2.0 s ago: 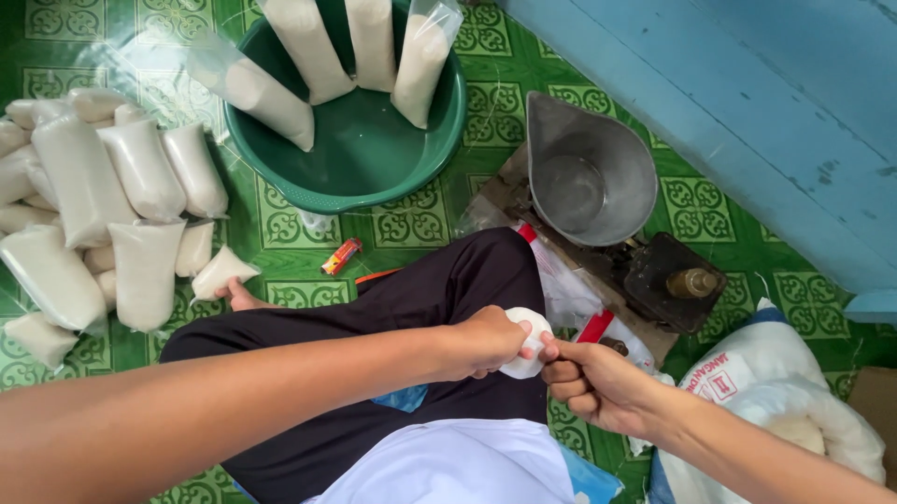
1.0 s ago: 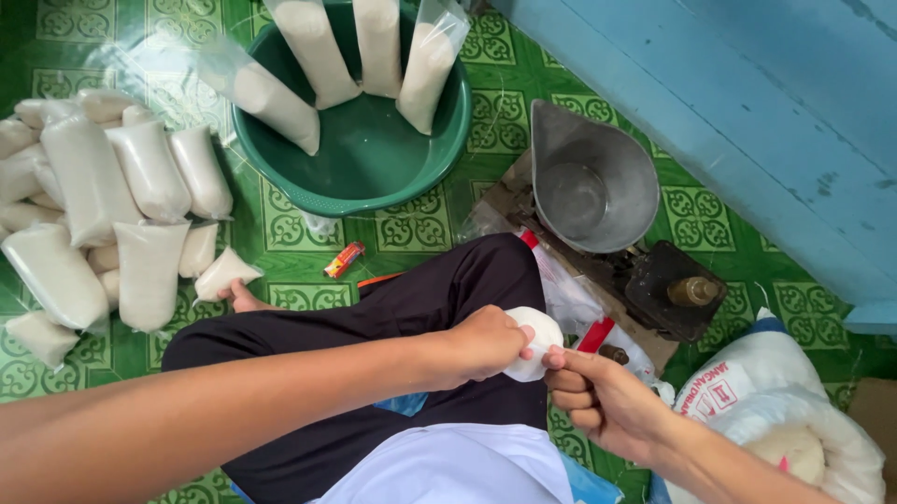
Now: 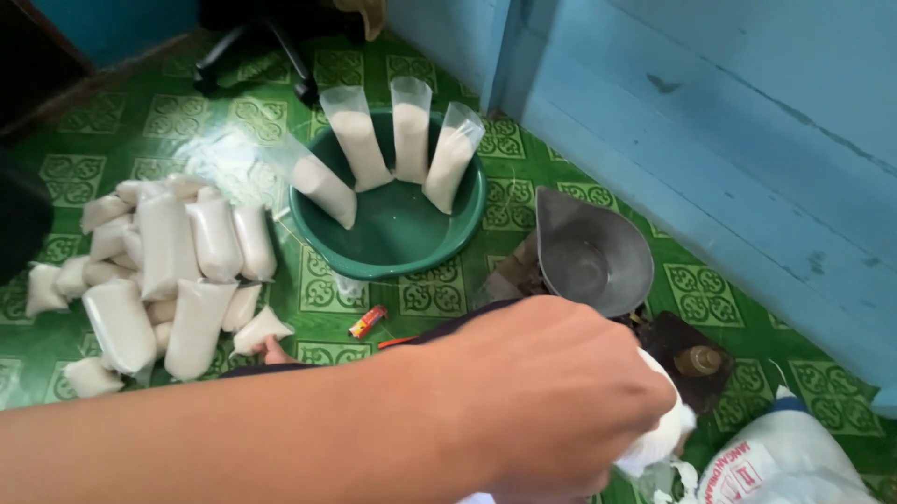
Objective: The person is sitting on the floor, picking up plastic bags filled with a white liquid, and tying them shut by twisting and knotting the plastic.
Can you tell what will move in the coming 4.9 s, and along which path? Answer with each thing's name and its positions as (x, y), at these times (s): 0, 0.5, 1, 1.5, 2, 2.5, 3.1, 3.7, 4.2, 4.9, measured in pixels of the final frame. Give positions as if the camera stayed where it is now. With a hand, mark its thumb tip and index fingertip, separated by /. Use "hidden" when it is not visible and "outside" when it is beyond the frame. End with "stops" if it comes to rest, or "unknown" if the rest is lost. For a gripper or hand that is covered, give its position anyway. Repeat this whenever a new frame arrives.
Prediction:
clear plastic bag with white filling: (659, 413) (538, 468) (529, 354) (529, 388) (527, 351) (582, 353) (601, 463) (549, 337) (532, 352) (529, 356)
left hand: (591, 437)/(584, 427) (510, 424)/(520, 416) (521, 324)/(512, 326) (541, 348)/(524, 365) (542, 326)/(523, 336) (579, 344)/(559, 333) (589, 430)/(580, 417) (543, 322)/(517, 339) (545, 346)/(512, 356) (538, 345)/(514, 361)
right hand: (535, 479)/(505, 500) (557, 356)/(567, 382) (583, 322)/(584, 336) (583, 368)/(596, 383) (565, 339)/(575, 347) (535, 365)/(558, 343) (612, 383)/(609, 381) (576, 329)/(583, 336) (556, 344)/(558, 368) (547, 350)/(548, 370)

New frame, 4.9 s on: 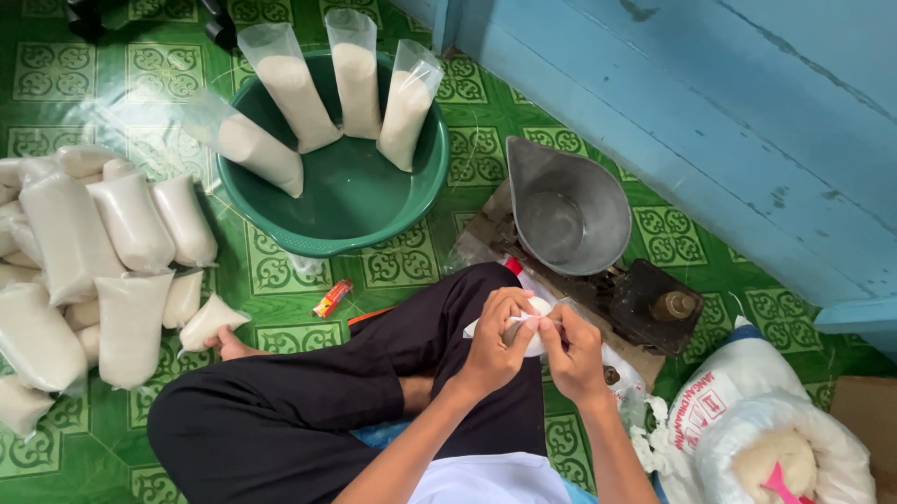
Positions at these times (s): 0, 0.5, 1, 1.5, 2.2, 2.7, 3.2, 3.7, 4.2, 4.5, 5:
clear plastic bag with white filling: (527, 328) (532, 327) (523, 336) (527, 336) (531, 329) (529, 332) (534, 332) (536, 331) (539, 334) (530, 342) (527, 346)
left hand: (538, 317)/(512, 336) (532, 306)/(526, 332) (505, 336)/(516, 327) (530, 329)/(521, 320) (530, 321)/(537, 324) (535, 317)/(516, 311) (539, 332)/(530, 308) (538, 330)/(543, 301) (547, 332)/(547, 324) (544, 324)/(534, 325) (526, 339)/(536, 333)
right hand: (545, 319)/(546, 339) (567, 312)/(561, 341) (554, 341)/(531, 333) (546, 322)/(550, 313) (535, 325)/(536, 325) (540, 312)/(534, 328) (553, 313)/(546, 314) (552, 330)/(560, 333) (554, 337)/(564, 354) (550, 340)/(560, 357) (546, 355)/(548, 355)

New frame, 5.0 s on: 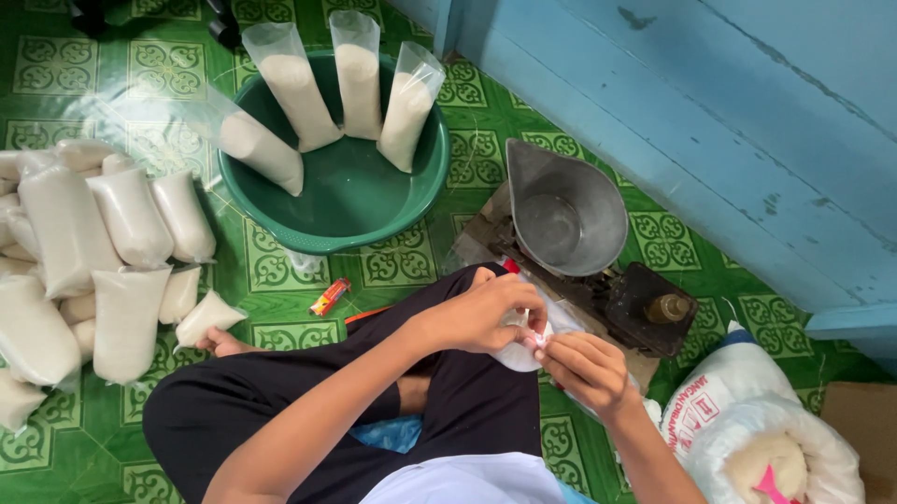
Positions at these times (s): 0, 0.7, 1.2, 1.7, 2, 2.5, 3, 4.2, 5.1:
clear plastic bag with white filling: (521, 347) (518, 345) (516, 339) (522, 339) (519, 341) (526, 343) (533, 337) (532, 360) (538, 359)
left hand: (520, 340)/(530, 335) (512, 325)/(525, 332) (520, 310)/(525, 311) (523, 327)/(536, 306) (525, 331)/(525, 323) (534, 316)/(538, 316) (508, 325)/(521, 319) (535, 368)/(540, 346) (530, 351)/(539, 350)
right hand: (540, 357)/(541, 357) (538, 349)/(535, 355) (539, 350)/(538, 347) (548, 346)/(553, 333) (546, 350)/(551, 343) (572, 333)/(563, 318) (572, 338)/(558, 328) (558, 353)/(558, 351) (558, 362)/(557, 352)

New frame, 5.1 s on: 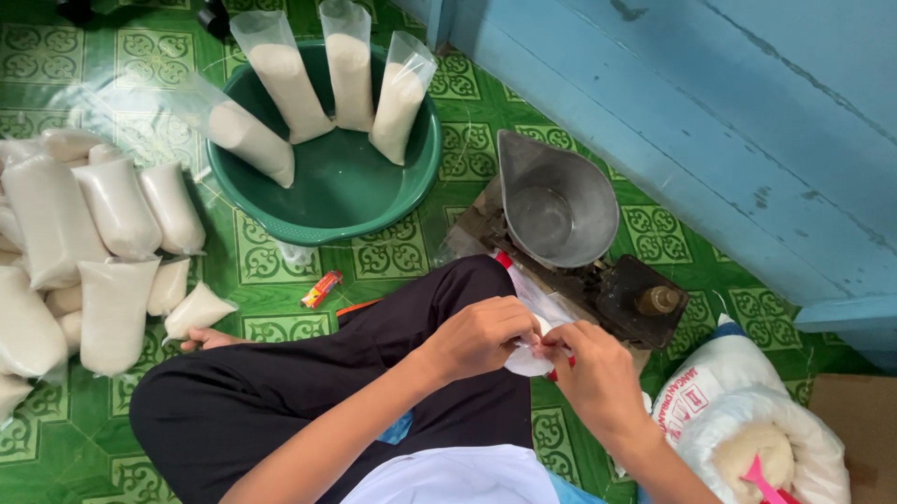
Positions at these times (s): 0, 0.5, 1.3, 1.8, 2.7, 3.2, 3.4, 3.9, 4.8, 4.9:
clear plastic bag with white filling: (528, 350) (524, 344) (520, 345) (517, 322) (527, 322) (528, 322) (526, 321) stops
left hand: (521, 343)/(529, 341) (517, 334)/(522, 331) (500, 343)/(502, 343) (501, 328)/(510, 322) (510, 315)/(518, 307) (524, 313)/(522, 286) (528, 312)/(523, 305) (523, 310)/(519, 283) (524, 305)/(527, 269) (529, 306)/(529, 270)
right hand: (549, 353)/(548, 343) (543, 340)/(537, 335) (556, 341)/(547, 337) (556, 333)/(547, 324) (538, 328)/(538, 333) (537, 332)/(535, 322) (540, 324)/(536, 313) (539, 315)/(535, 303) (548, 314)/(540, 301) (548, 315)/(541, 302)

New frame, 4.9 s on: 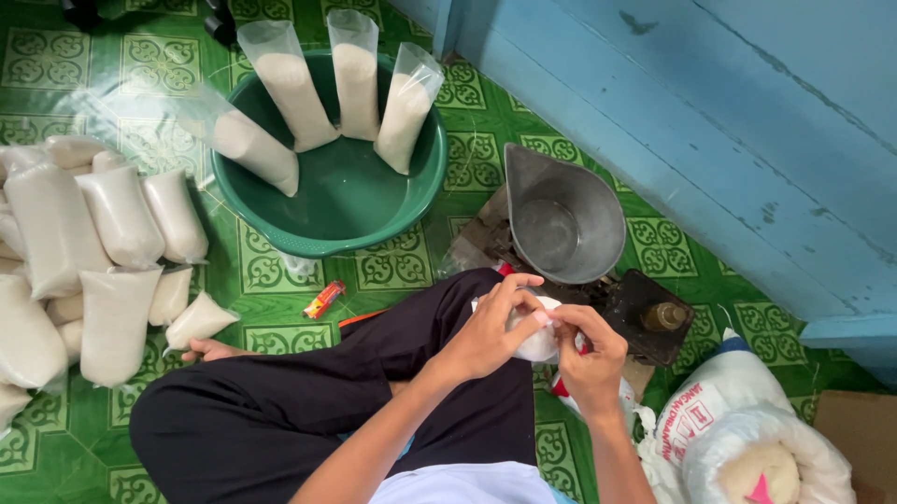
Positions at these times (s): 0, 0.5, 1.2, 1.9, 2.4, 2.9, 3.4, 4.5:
left hand: (541, 322)/(540, 285) (538, 329)/(550, 283) (535, 326)/(536, 322) (524, 322)/(521, 317) (517, 331)/(515, 311) (511, 336)/(520, 328) (504, 330)/(502, 329) (525, 341)/(536, 310)
right hand: (558, 331)/(552, 317) (553, 322)/(553, 320) (544, 318)/(549, 330) (557, 331)/(554, 327) (548, 336)/(550, 329) (549, 342)/(547, 328) (555, 348)/(538, 332) (528, 344)/(541, 313)

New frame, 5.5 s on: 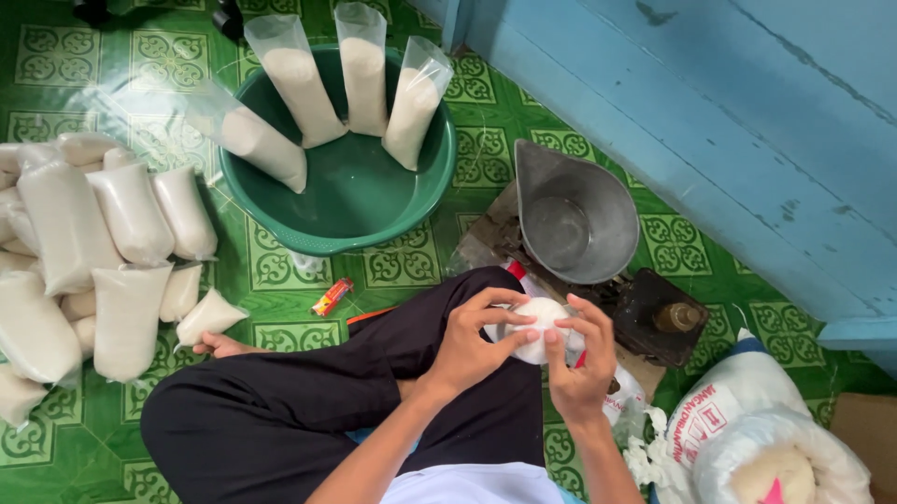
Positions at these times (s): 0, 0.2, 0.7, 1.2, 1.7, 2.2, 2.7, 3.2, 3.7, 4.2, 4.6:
clear plastic bag with white filling: (537, 330) (533, 328) (539, 332) (533, 333) (510, 352) (442, 304) (258, 374) (220, 449) (49, 411) outside outside
left hand: (530, 336)/(529, 323) (520, 336)/(522, 329) (513, 335)/(522, 332) (546, 364)/(527, 298) (526, 387)/(509, 340) (422, 398)/(375, 372) (246, 502)/(225, 451) (168, 500)/(265, 423) (92, 473)/(49, 405) outside (43, 321)/outside
right hand: (547, 334)/(559, 325) (555, 337)/(559, 328) (569, 346)/(560, 333) (567, 368)/(563, 366) (542, 319)/(459, 315) (491, 306)/(404, 205) (238, 461)/(236, 306) (213, 444)/(168, 483) (258, 378)/(209, 349) (371, 345)/(364, 321) (373, 342)/(365, 323)

